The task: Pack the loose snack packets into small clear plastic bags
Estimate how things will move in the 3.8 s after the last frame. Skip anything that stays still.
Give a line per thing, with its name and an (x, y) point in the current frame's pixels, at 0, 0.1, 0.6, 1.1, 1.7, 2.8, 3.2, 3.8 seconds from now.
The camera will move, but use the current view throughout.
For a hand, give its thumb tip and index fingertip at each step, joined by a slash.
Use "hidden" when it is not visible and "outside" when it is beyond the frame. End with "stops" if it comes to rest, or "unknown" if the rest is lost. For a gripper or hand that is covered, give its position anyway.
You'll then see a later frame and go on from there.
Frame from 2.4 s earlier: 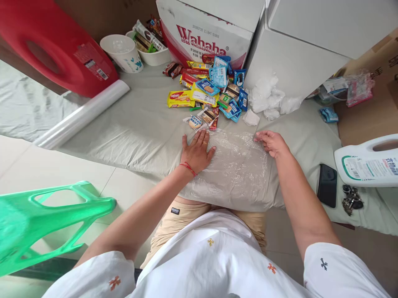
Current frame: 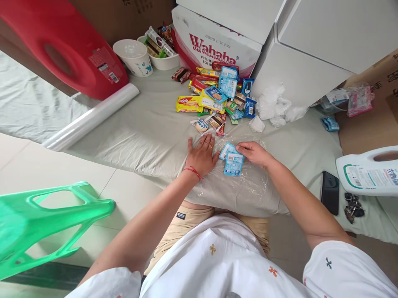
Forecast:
light blue snack packet: (228, 151) (229, 151) (228, 151) (244, 144) (235, 162) stops
right hand: (233, 147)/(236, 155) (238, 140)/(237, 147) (229, 152)/(230, 145) (247, 136)/(251, 137) (241, 156)/(245, 161) (261, 136)/(259, 135) (243, 156)/(240, 160) (241, 151)/(241, 157)

